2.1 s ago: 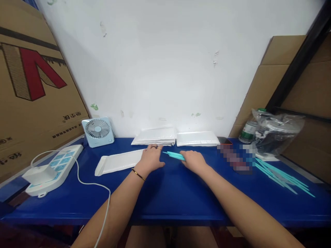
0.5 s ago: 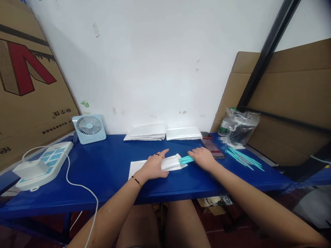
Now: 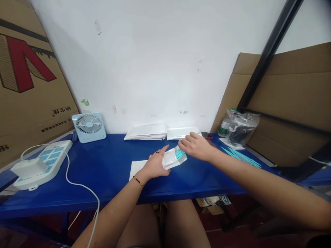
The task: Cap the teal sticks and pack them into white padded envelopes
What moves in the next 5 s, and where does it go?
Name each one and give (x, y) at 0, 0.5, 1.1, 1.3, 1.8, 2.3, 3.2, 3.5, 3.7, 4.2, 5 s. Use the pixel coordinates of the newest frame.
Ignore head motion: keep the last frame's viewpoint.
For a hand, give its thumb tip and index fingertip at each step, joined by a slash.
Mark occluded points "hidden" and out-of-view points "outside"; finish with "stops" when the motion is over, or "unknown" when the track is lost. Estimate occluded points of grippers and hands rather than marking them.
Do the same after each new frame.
white padded envelope: (161, 163) (166, 146) (173, 136) (174, 140) (172, 179) (173, 172) (149, 124) stops
bunch of teal sticks: (179, 154) (183, 129) hidden hidden hidden hidden hidden hidden hidden hidden hidden
white padded envelope: (182, 132) (182, 132) (182, 132) (182, 132) (182, 132) (182, 132) (182, 132) (179, 126) (185, 120) (169, 153) (170, 136)
left hand: (170, 172)/(169, 145) (175, 152)/(169, 130) (167, 128)/(168, 119) (166, 145)/(166, 143) (165, 209)/(167, 201) (168, 196)/(175, 191) (149, 175)/(149, 167) (150, 175)/(149, 167) (157, 174)/(157, 167) (164, 149)/(157, 137) (170, 122)/(162, 117)
right hand: (184, 143)/(182, 144) (177, 123)/(172, 122) (178, 112)/(176, 112) (186, 146)/(181, 144) (183, 200)/(180, 200) (184, 197)/(179, 193) (181, 121)/(184, 123) (196, 127)/(198, 127) (201, 118)/(202, 116) (190, 153)/(192, 146) (177, 146)/(176, 151)

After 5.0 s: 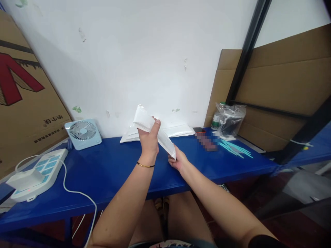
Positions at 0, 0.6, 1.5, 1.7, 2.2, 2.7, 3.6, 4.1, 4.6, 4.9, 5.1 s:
white padded envelope: (157, 133) (143, 130) (123, 151) stops
bunch of teal sticks: hidden (175, 150) (174, 150) (174, 149) (172, 151) (171, 152) (162, 148) stops
left hand: (159, 121)/(151, 117) (142, 121)/(133, 118) (166, 158)/(160, 142) (178, 157)/(171, 144) (171, 160)/(167, 150) (171, 162)/(166, 149) (161, 146)/(161, 145) (156, 144)/(157, 145) (159, 147)/(157, 148) (160, 147)/(158, 146) (163, 150)/(161, 151)
right hand: (171, 144)/(171, 148) (182, 138)/(185, 145) (187, 169)/(182, 145) (175, 159)/(177, 144) (186, 147)/(182, 147) (179, 145)/(176, 145) (172, 145)/(172, 145) (176, 142)/(176, 142) (174, 145)/(175, 145) (173, 146)/(174, 145) (171, 148)/(172, 148)

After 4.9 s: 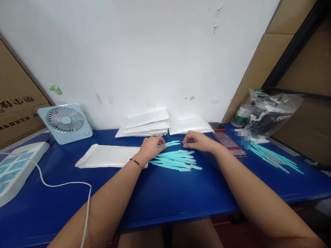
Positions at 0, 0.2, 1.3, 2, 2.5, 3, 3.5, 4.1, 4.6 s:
left hand: (166, 147)/(164, 145) (170, 152)/(167, 153) (171, 149)/(169, 150) (172, 151)/(169, 152) (170, 147)/(168, 146) (169, 147)/(167, 150) (174, 156)/(170, 157) (173, 162)/(168, 161) (170, 146)/(166, 148)
right hand: (185, 146)/(185, 145) (182, 150)/(183, 149) (187, 150)/(188, 148) (185, 153)/(185, 151) (188, 154)/(188, 152) (188, 145)/(188, 146) (187, 158)/(190, 157) (187, 147)/(187, 148) (185, 147)/(187, 149)

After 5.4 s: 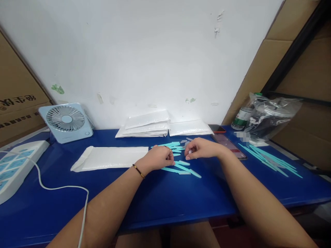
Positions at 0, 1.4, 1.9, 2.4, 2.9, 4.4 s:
teal stick: hidden (178, 172) (175, 144) (173, 136) (174, 138) (176, 169)
clear plastic cap: hidden hidden (185, 145) (188, 136) (184, 141) (190, 168)
left hand: (176, 164)/(171, 163) (173, 175)/(171, 170) (172, 149)/(169, 150) (166, 139)/(164, 143) (168, 140)/(167, 143) (167, 156)/(168, 158)
right hand: (188, 161)/(187, 159) (189, 142)/(188, 141) (184, 146)/(183, 145) (189, 132)/(188, 135) (183, 138)/(183, 141) (199, 153)/(198, 152)

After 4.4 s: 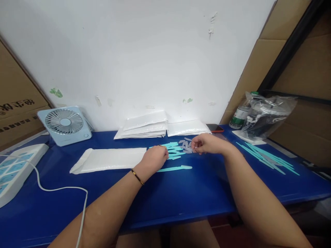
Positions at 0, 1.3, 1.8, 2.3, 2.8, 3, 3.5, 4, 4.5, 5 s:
teal stick: (173, 158) (172, 164) stops
left hand: (165, 156)/(166, 159) (164, 159)/(163, 160) (163, 152)/(162, 155) (162, 154)/(162, 152) (162, 150)/(162, 150) (162, 150)/(161, 151) (165, 150)/(163, 148) (161, 148)/(160, 148) (162, 148)/(161, 149) (166, 151)/(163, 152)
right hand: (196, 153)/(195, 152) (191, 154)/(190, 153) (186, 151)/(183, 151) (194, 148)/(190, 147) (190, 147)/(188, 147) (187, 145)/(185, 146) (190, 144)/(188, 144) (190, 148)/(189, 147) (186, 147)/(184, 147) (186, 147)/(183, 147)

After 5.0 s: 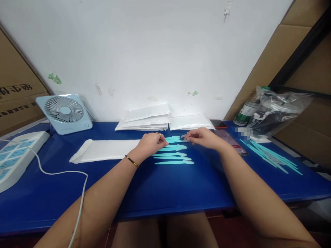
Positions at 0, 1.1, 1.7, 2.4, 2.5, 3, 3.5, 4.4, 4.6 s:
teal stick: hidden hidden hidden hidden hidden hidden (170, 139) (171, 147) (171, 147)
left hand: (167, 144)/(164, 146) (167, 145)/(164, 146) (162, 144)/(162, 145) (162, 142)/(160, 143) (164, 143)/(162, 144) (162, 145)/(161, 147) (163, 141)/(161, 142) (160, 139)/(160, 135) (160, 140)/(158, 140)
right hand: (188, 141)/(185, 142) (188, 145)/(186, 146) (192, 141)/(192, 141) (185, 142)/(185, 141) (184, 143)/(184, 143) (193, 140)/(193, 140) (190, 133)/(188, 131) (191, 134)/(191, 132) (192, 134)/(191, 136)

